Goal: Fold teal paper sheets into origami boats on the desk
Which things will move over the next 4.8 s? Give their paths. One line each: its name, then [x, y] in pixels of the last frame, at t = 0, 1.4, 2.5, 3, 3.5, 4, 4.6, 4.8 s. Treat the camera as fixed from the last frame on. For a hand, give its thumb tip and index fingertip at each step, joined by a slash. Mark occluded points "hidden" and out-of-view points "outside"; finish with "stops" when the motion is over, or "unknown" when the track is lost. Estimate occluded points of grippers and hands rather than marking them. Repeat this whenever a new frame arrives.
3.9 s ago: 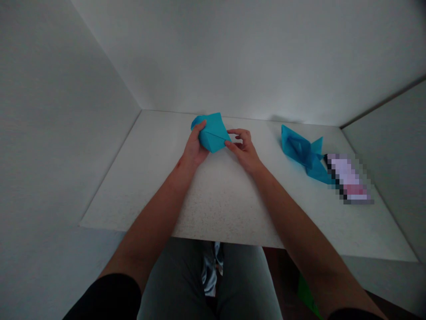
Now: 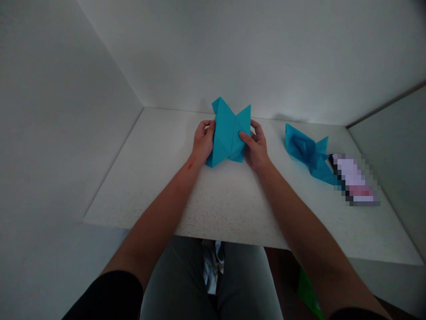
teal origami paper sheet: [228, 133] [228, 131] [189, 170] [170, 170] [144, 160] [140, 164] stops
left hand: [214, 117]/[214, 125] [180, 111]/[184, 117] [167, 206]/[166, 206] [184, 187]/[178, 169] [172, 173]/[158, 157] [171, 174]/[157, 158] [166, 174]/[156, 160] [165, 174]/[156, 160]
right hand: [242, 133]/[244, 120] [274, 124]/[272, 121] [277, 143]/[275, 145] [275, 145]/[273, 147] [280, 148]/[279, 143] [315, 166]/[309, 159] [310, 176]/[308, 163] [320, 173]/[313, 165]

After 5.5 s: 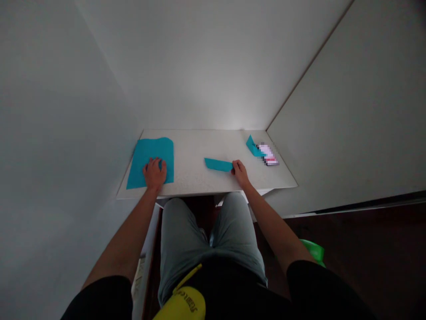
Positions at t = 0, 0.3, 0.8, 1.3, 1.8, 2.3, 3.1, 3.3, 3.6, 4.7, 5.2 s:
teal origami paper sheet: [218, 165] [216, 174] [213, 170] [211, 174] [212, 173] [212, 173] [209, 172] [210, 171] [218, 173] [207, 174] [208, 176]
left hand: [162, 162]/[161, 159] [203, 180]/[202, 164] [209, 176]/[207, 174] [202, 173]/[197, 162] [201, 171]/[202, 170] [204, 177]/[204, 168] [197, 172]/[198, 173] [200, 174]/[201, 175] [215, 176]/[215, 178] [204, 179]/[201, 168] [202, 178]/[202, 168]
right hand: [232, 161]/[232, 167] [228, 163]/[230, 170] [223, 170]/[223, 170] [222, 178]/[220, 173] [221, 170]/[221, 171] [222, 170]/[221, 171] [221, 171]/[221, 171] [221, 170]/[221, 171] [222, 169]/[222, 172] [221, 178]/[217, 172] [224, 173]/[220, 169]

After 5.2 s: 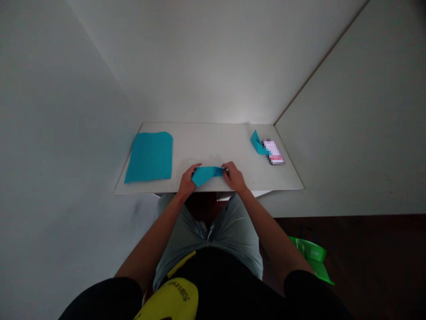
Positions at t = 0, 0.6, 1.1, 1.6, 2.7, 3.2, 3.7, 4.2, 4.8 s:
teal origami paper sheet: [207, 174] [208, 174] [206, 177] [208, 177] [209, 177] [209, 178] [207, 175] [211, 183] [211, 183]
left hand: [201, 176]/[201, 166] [199, 177]/[201, 173] [203, 180]/[206, 174] [208, 178]/[208, 178] [200, 171]/[201, 170] [198, 175]/[201, 172] [198, 172]/[201, 162] [207, 177]/[206, 171] [212, 173]/[210, 169]
right hand: [224, 172]/[220, 167] [222, 170]/[218, 166] [213, 173]/[213, 169] [211, 174]/[210, 167] [217, 171]/[217, 171] [218, 174]/[217, 173] [217, 176]/[216, 173] [215, 175]/[216, 175] [216, 177]/[221, 179]

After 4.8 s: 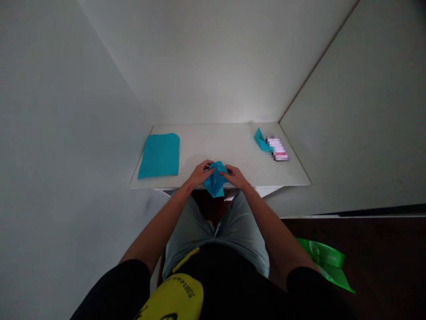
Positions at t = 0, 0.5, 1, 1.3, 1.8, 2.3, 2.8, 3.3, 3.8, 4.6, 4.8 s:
teal origami paper sheet: [216, 179] [223, 180] [225, 179] [222, 175] [222, 173] [221, 169] [226, 176] [217, 164] [215, 169] stops
left hand: [216, 169]/[214, 166] [220, 169]/[213, 167] [217, 165]/[211, 166] [209, 169]/[201, 161] [209, 165]/[208, 165] [209, 164]/[207, 167] [219, 169]/[219, 171] [196, 160]/[197, 161] [203, 164]/[202, 156] [208, 174]/[200, 160] [206, 173]/[193, 161]
right hand: [220, 173]/[225, 175] [224, 170]/[228, 173] [228, 166]/[230, 170] [230, 164]/[231, 168] [233, 164]/[232, 166] [236, 161]/[233, 162] [224, 168]/[225, 167] [240, 159]/[236, 158] [233, 159]/[237, 165] [227, 169]/[228, 160] [229, 170]/[231, 159]

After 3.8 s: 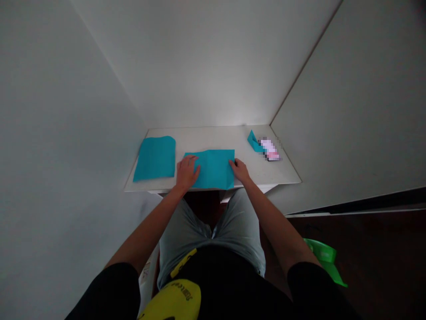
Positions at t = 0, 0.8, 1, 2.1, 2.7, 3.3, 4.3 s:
teal origami paper sheet: [210, 169] [209, 169] [208, 170] [156, 154] [163, 153] stops
teal origami paper boat: [255, 144] [255, 144] [255, 144] [255, 144] [255, 144] [254, 142] [213, 156]
left hand: [198, 165]/[197, 157] [204, 175]/[196, 161] [201, 174]/[188, 162] [149, 146]/[134, 134] [171, 164]/[171, 156] [180, 167]/[176, 161] [182, 167]/[178, 156]
right hand: [228, 159]/[231, 165] [222, 170]/[222, 160] [224, 170]/[225, 160] [232, 164]/[232, 160] [226, 166]/[229, 163] [257, 149]/[261, 143] [220, 166]/[217, 166]

